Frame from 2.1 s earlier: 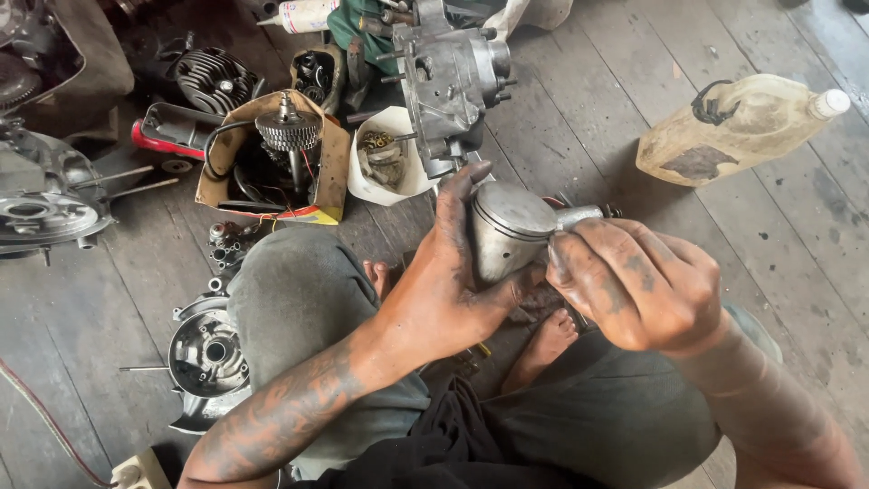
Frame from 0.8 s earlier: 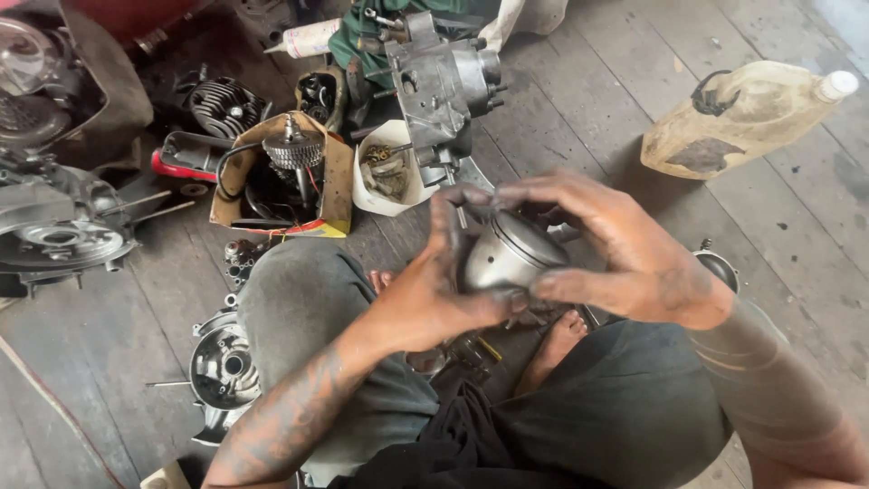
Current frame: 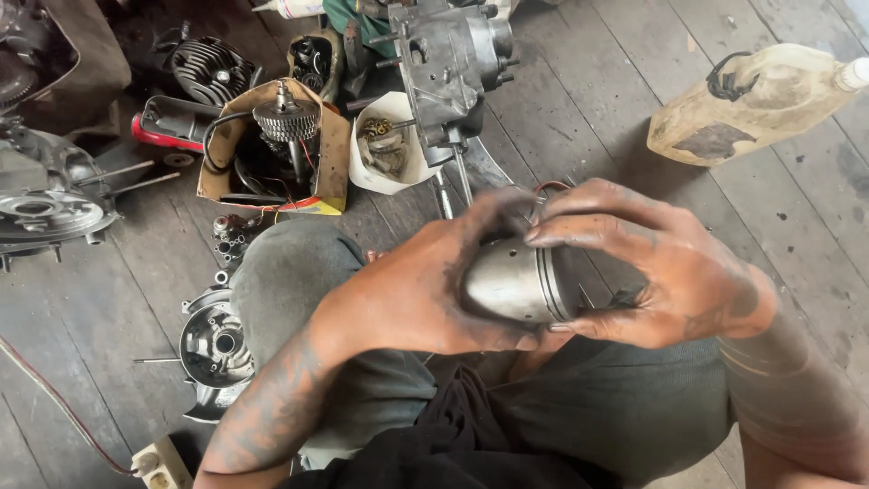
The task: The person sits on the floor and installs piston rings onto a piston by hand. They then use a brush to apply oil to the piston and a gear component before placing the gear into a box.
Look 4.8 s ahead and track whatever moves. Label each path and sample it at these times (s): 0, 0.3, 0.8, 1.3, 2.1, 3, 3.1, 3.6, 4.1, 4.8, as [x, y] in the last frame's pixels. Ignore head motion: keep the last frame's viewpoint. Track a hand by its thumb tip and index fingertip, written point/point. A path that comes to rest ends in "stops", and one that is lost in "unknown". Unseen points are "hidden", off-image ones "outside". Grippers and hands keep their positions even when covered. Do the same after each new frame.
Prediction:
silver piston with connecting rod: [517, 283] [531, 278] [534, 260] [540, 273] [517, 312] [529, 267] [540, 269] [533, 231] [505, 210] [513, 214]
thin metal piston ring: [551, 283] [565, 271] [562, 245] [576, 265] hidden [561, 259] [569, 259] [535, 219] [504, 208] [513, 211]
left hand: [518, 347]/[535, 204] [524, 349]/[536, 232] [524, 319]/[503, 197] [521, 315]/[512, 228] [489, 346]/[513, 261] [520, 332]/[509, 202] [536, 339]/[541, 209] [535, 304]/[545, 193] [539, 277]/[485, 145] [544, 272]/[473, 148]
right hand: [564, 321]/[543, 241] [562, 332]/[542, 222] [580, 288]/[552, 197] [583, 313]/[546, 223] [563, 313]/[547, 276] [564, 313]/[549, 215] [573, 309]/[550, 209] [579, 257]/[620, 186] [549, 302]/[565, 233] [563, 298]/[585, 228]

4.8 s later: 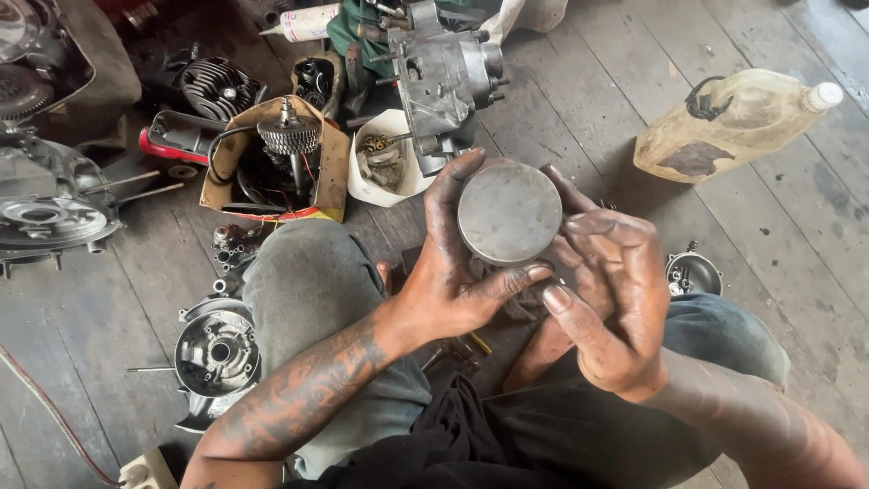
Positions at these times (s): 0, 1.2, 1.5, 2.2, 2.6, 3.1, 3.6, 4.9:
silver piston with connecting rod: [509, 217] [506, 237] [510, 240] [434, 213] [350, 181] [424, 201] [513, 232] [550, 231]
thin metal piston ring: [509, 215] [507, 222] [512, 223] [435, 198] [344, 140] [427, 177] [531, 226] [566, 227]
thin metal piston ring: hidden hidden hidden hidden hidden hidden [624, 129] [578, 217]
left hand: [539, 273]/[472, 157] [498, 290]/[486, 181] [491, 289]/[497, 197] [458, 285]/[463, 132] [348, 194]/[382, 114] [461, 246]/[437, 138] [536, 300]/[500, 136] [565, 298]/[559, 169]
right hand: [557, 295]/[576, 228] [562, 251]/[584, 227] [558, 252]/[568, 202] [626, 155]/[618, 107] [513, 224]/[508, 167] [503, 205]/[509, 167] [637, 145]/[617, 77] [602, 245]/[606, 234]

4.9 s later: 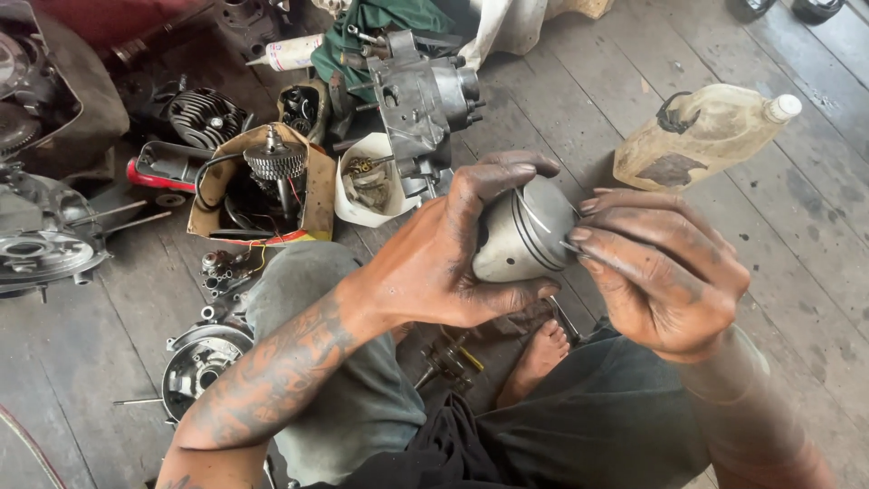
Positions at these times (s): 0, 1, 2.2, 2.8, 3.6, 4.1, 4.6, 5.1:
silver piston with connecting rod: [524, 235] [522, 233] [522, 239] [538, 279] [528, 252] [529, 239] stops
thin metal piston ring: [539, 231] [538, 229] [537, 237] [558, 279] [543, 246] [539, 236] [547, 246] [546, 240]
thin metal piston ring: [551, 221] [549, 222] [547, 231] [575, 271] [555, 241] [549, 228] [556, 231] [555, 232]
left hand: [544, 300]/[527, 175] [536, 302]/[526, 168] [527, 306]/[525, 186] [543, 345]/[565, 194] [550, 330]/[546, 194] [555, 302]/[526, 182] [550, 304]/[520, 205] [549, 304]/[521, 195]
right hand: [575, 248]/[578, 237] [583, 257]/[589, 248] [591, 260]/[595, 260] [564, 243]/[557, 233] [571, 278]/[584, 232] [573, 276]/[577, 254] [578, 277]/[573, 259] [573, 280]/[588, 268]

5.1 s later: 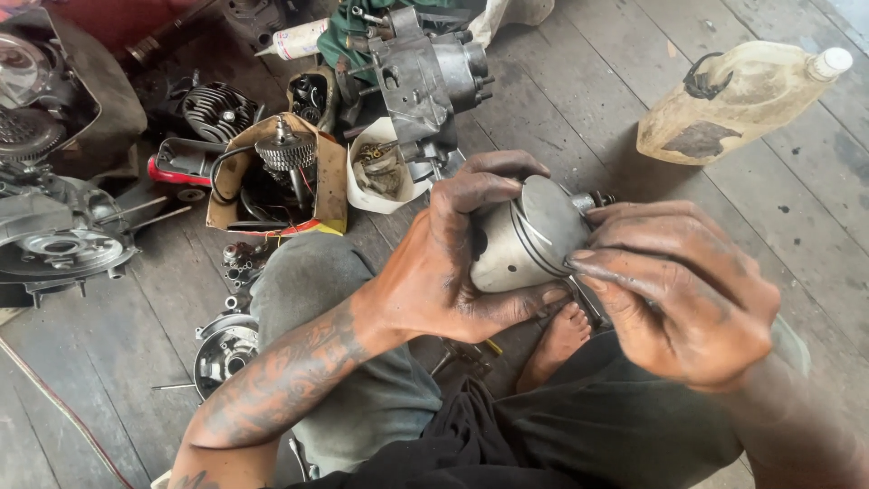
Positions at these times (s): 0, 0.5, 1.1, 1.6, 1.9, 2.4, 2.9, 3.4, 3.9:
silver piston with connecting rod: [527, 238] [524, 238] [514, 217] [515, 252] [519, 251] [516, 245] [507, 299] [500, 242] [524, 224]
thin metal piston ring: [543, 234] [541, 230] [527, 208] [536, 249] [539, 246] [536, 240] [535, 299] [525, 238] [533, 197]
thin metal piston ring: [554, 224] [550, 220] [538, 198] [551, 244] [553, 241] [551, 234] [545, 297] [539, 235] [538, 184]
left hand: [550, 300]/[512, 188] [556, 296]/[502, 184] [541, 274]/[480, 154] [524, 313]/[518, 183] [539, 307]/[510, 195] [534, 306]/[506, 190] [481, 348]/[513, 249] [513, 294]/[481, 164] [498, 259]/[551, 170]
right hand: [575, 275]/[590, 262] [585, 260]/[591, 258] [555, 276]/[574, 269] [554, 310]/[543, 215] [565, 293]/[534, 221] [553, 293]/[551, 201] [543, 335]/[544, 249] [534, 308]/[544, 189] [570, 202]/[567, 97]

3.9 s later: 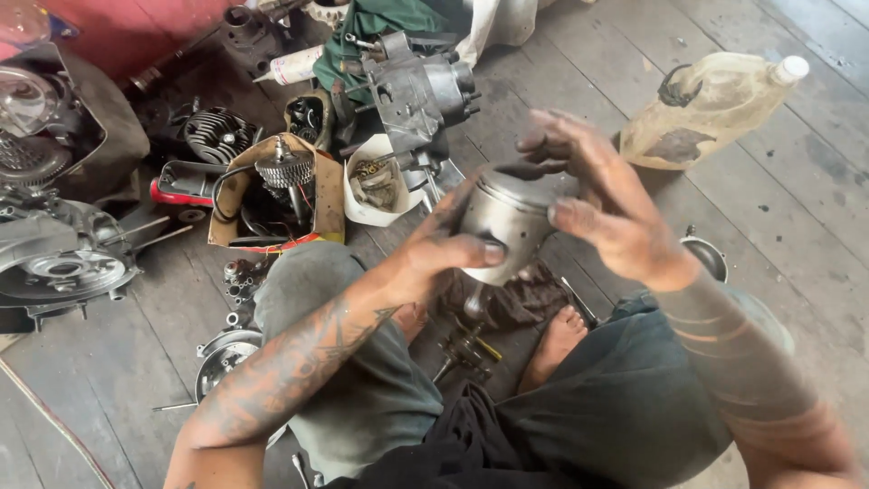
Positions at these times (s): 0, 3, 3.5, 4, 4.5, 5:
silver piston with connecting rod: [509, 224] hidden hidden hidden [273, 245] [425, 237]
yellow-handled brush: [486, 346] [486, 346] [486, 346] [527, 330] [576, 312] [668, 179]
dark brown rag: [516, 296] [513, 288] [542, 273] [555, 293] stops
right hand: [551, 201]/[542, 105] [485, 281]/[492, 276] [544, 279]/[544, 260] [523, 316]/[535, 316] [599, 323]/[590, 326] [734, 184]/[722, 165]

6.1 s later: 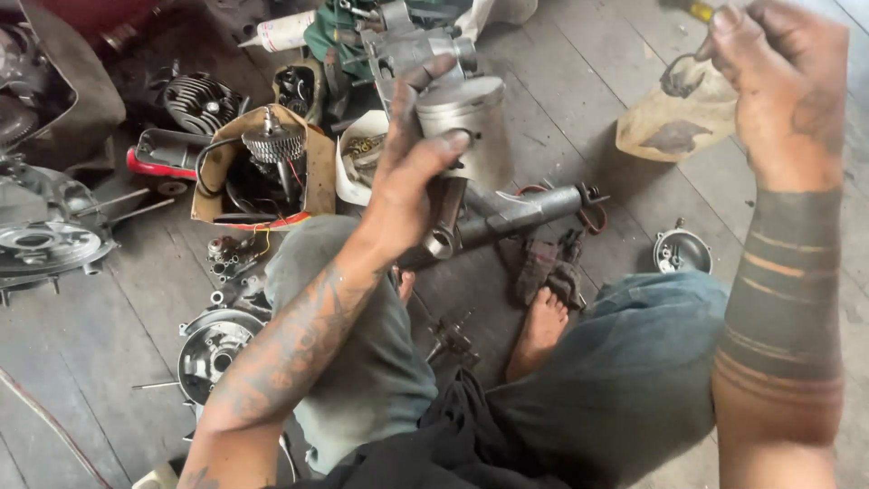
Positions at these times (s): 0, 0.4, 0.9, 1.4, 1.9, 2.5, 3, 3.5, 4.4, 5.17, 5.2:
silver piston with connecting rod: [466, 129] [447, 147] [465, 130] [410, 61] [426, 49] [437, 45] [421, 43] [410, 48] stops
yellow-handled brush: [706, 12] [652, 55] [634, 57] [611, 40] [568, 51] [495, 25] [458, 3] outside [441, 7] outside [442, 6]
left hand: [456, 148]/[453, 60] [454, 157]/[426, 96] [485, 161]/[444, 95] [432, 84]/[373, 30] [444, 74]/outside [462, 79]/[425, 5] [452, 72]/outside [448, 69]/[391, 2] [442, 81]/[392, 5] stops
right hand: [716, 29]/[711, 60] [683, 57]/[689, 64] [656, 55]/[653, 46] [623, 40]/[636, 45] [580, 58]/[596, 62] [527, 44]/[541, 57] [517, 8]/[537, 17] outside/[503, 26] [469, 23]/[505, 26] [481, 21]/[518, 15] [475, 24]/[514, 20]

